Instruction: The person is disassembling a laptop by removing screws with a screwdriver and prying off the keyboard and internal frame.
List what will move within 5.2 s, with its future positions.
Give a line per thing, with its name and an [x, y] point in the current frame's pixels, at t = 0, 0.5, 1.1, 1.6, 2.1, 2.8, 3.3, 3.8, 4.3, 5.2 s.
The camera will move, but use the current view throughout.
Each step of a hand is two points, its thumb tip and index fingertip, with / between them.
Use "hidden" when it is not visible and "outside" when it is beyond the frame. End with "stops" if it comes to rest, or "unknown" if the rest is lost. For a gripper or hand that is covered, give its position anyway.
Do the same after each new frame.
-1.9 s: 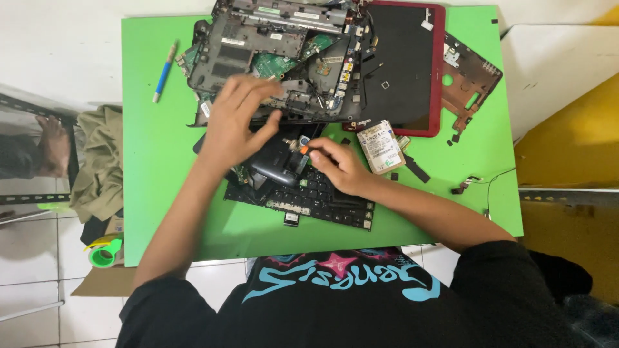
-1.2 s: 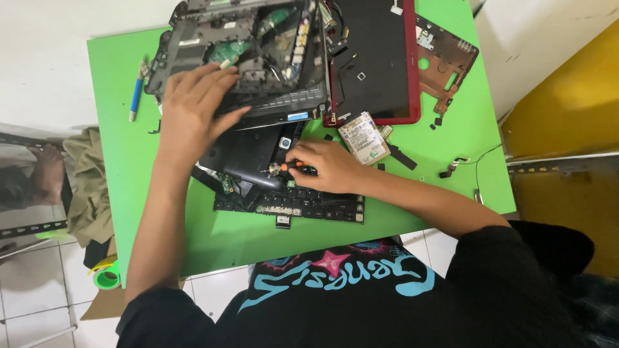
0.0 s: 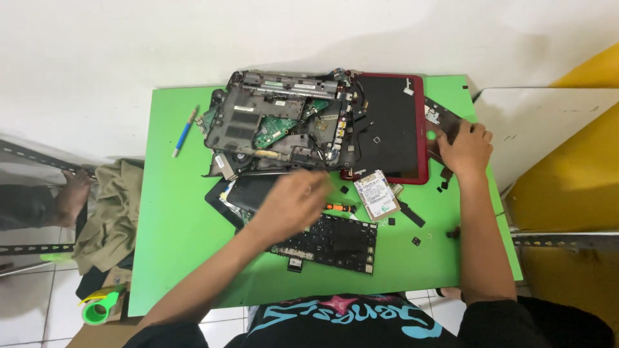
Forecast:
orange and black screwdriver: [335, 207] [331, 208] [333, 204] [336, 208] [334, 208] [267, 152] [245, 141] [294, 182] [317, 220] [314, 247]
copper-lined laptop palmrest frame: [440, 130] [446, 139] [476, 125] [489, 119] [449, 125] [324, 211] [302, 217] [297, 221] [292, 219] [294, 208]
left hand: [326, 198]/[331, 186] [329, 219]/[333, 208] [323, 209]/[338, 198] [325, 215]/[338, 206] [328, 212]/[337, 203] [245, 157]/[259, 149] [227, 146]/[236, 138] [281, 178]/[290, 178] [298, 260]/[309, 213] [304, 250]/[313, 229]
right hand: [441, 137]/[463, 124] [456, 133]/[487, 119] [517, 113]/[530, 104] [536, 120]/[545, 110] [532, 139]/[545, 132] [380, 172]/[384, 162] [344, 189]/[347, 180] [383, 180]/[392, 176] [382, 219]/[392, 208] [346, 241]/[341, 223]

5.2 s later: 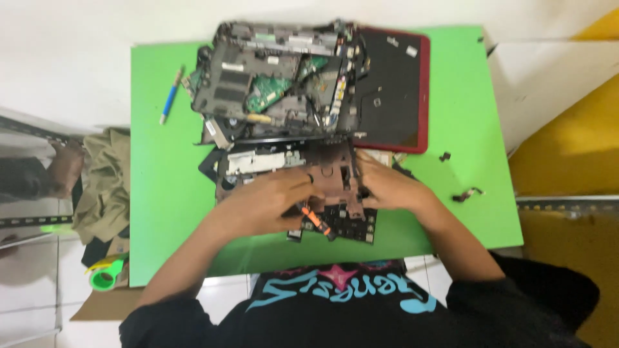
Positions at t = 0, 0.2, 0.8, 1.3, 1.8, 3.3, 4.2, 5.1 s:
orange and black screwdriver: [312, 217] [308, 215] [338, 175] [398, 117] [399, 107] [395, 118] stops
copper-lined laptop palmrest frame: [290, 177] [284, 174] [286, 183] [282, 182] [283, 178] [295, 217] stops
left hand: [302, 220]/[311, 198] [300, 227]/[302, 202] [321, 182]/[327, 169] [283, 177]/[283, 152] [287, 193]/[285, 152] [301, 197]/[309, 167] [315, 202]/[323, 165] [313, 201]/[322, 166]
right hand: [347, 209]/[341, 191] [358, 184]/[360, 177] [337, 185]/[334, 177] [405, 118]/[398, 123] [401, 116]/[401, 123] [341, 176]/[350, 143] [345, 162]/[334, 143] [349, 171]/[348, 166]

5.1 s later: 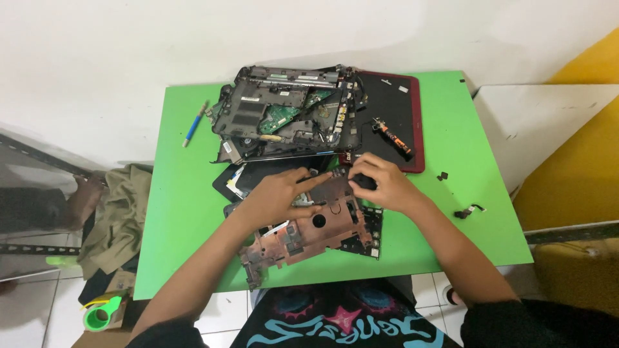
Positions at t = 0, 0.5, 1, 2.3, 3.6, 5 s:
copper-lined laptop palmrest frame: [300, 220] [300, 219] [304, 201] [308, 220] stops
left hand: [319, 210]/[328, 178] [318, 208]/[329, 173] [325, 187]/[336, 157] [328, 203]/[334, 184] stops
right hand: [353, 182]/[351, 178] [353, 184]/[352, 180] [356, 172]/[355, 167] [341, 194]/[341, 190] [355, 181]/[355, 177] [353, 175]/[355, 171]

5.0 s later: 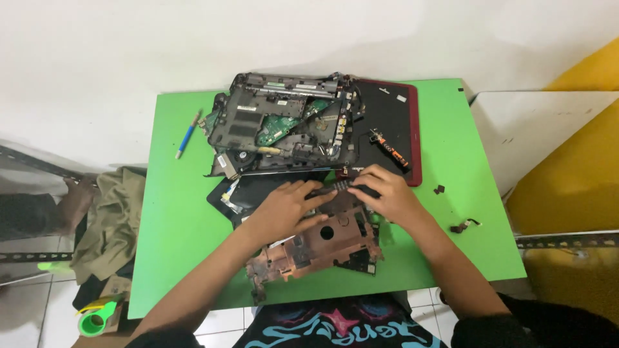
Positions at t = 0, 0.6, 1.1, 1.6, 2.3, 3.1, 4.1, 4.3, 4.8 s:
copper-lined laptop palmrest frame: [308, 234] [305, 229] [308, 228] [309, 229] [307, 231] [302, 209] [320, 220] [320, 222] [310, 235]
left hand: [326, 218]/[333, 197] [327, 214]/[332, 194] [329, 214]/[333, 196] [329, 213]/[335, 192] [328, 212]/[334, 195] [321, 181]/[337, 170] [304, 218]/[303, 188] [305, 218]/[305, 190] [291, 189]/[293, 187]
right hand: [352, 189]/[354, 185] [357, 197]/[360, 194] [350, 197]/[348, 193] [347, 191]/[345, 186] [352, 186]/[350, 180] [350, 172]/[349, 169] [346, 184]/[342, 180] [345, 185]/[344, 182] [341, 193]/[338, 189]

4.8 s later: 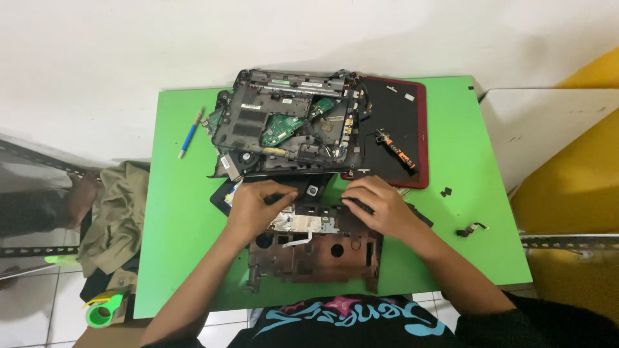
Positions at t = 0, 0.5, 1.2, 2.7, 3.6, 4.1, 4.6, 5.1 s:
copper-lined laptop palmrest frame: [314, 243] [317, 228] [323, 226] stops
left hand: [295, 196]/[297, 194] [287, 185]/[289, 183] [304, 212]/[304, 195] [313, 207]/[315, 202] [313, 209]/[323, 186] [313, 208]/[320, 191] stops
right hand: [346, 200]/[342, 196] [347, 195]/[345, 189] [354, 184]/[355, 180] [339, 202]/[335, 198] [331, 195]/[327, 187] [336, 205]/[322, 192] [332, 204]/[320, 203] [333, 201]/[323, 198]

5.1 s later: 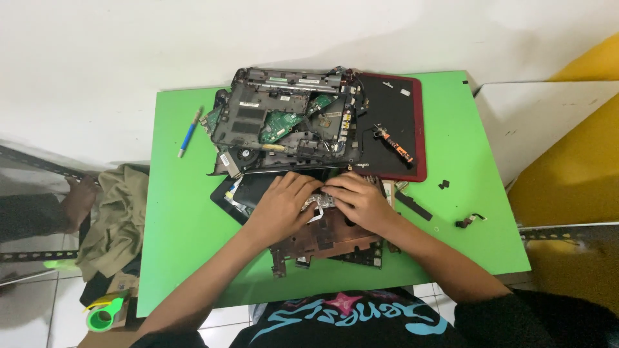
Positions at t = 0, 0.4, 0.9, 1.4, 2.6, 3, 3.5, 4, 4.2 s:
left hand: [314, 204]/[321, 185] [314, 204]/[318, 182] [311, 204]/[320, 188] [313, 205]/[316, 188] [314, 206]/[315, 187] [314, 205]/[311, 193] [312, 206]/[314, 175] stops
right hand: [333, 194]/[323, 191] [334, 193]/[325, 190] [335, 193]/[325, 191] [339, 191]/[327, 186] [332, 201]/[322, 199] [332, 200]/[323, 199] [323, 200]/[315, 195] [319, 204]/[315, 203] [319, 197]/[315, 197]

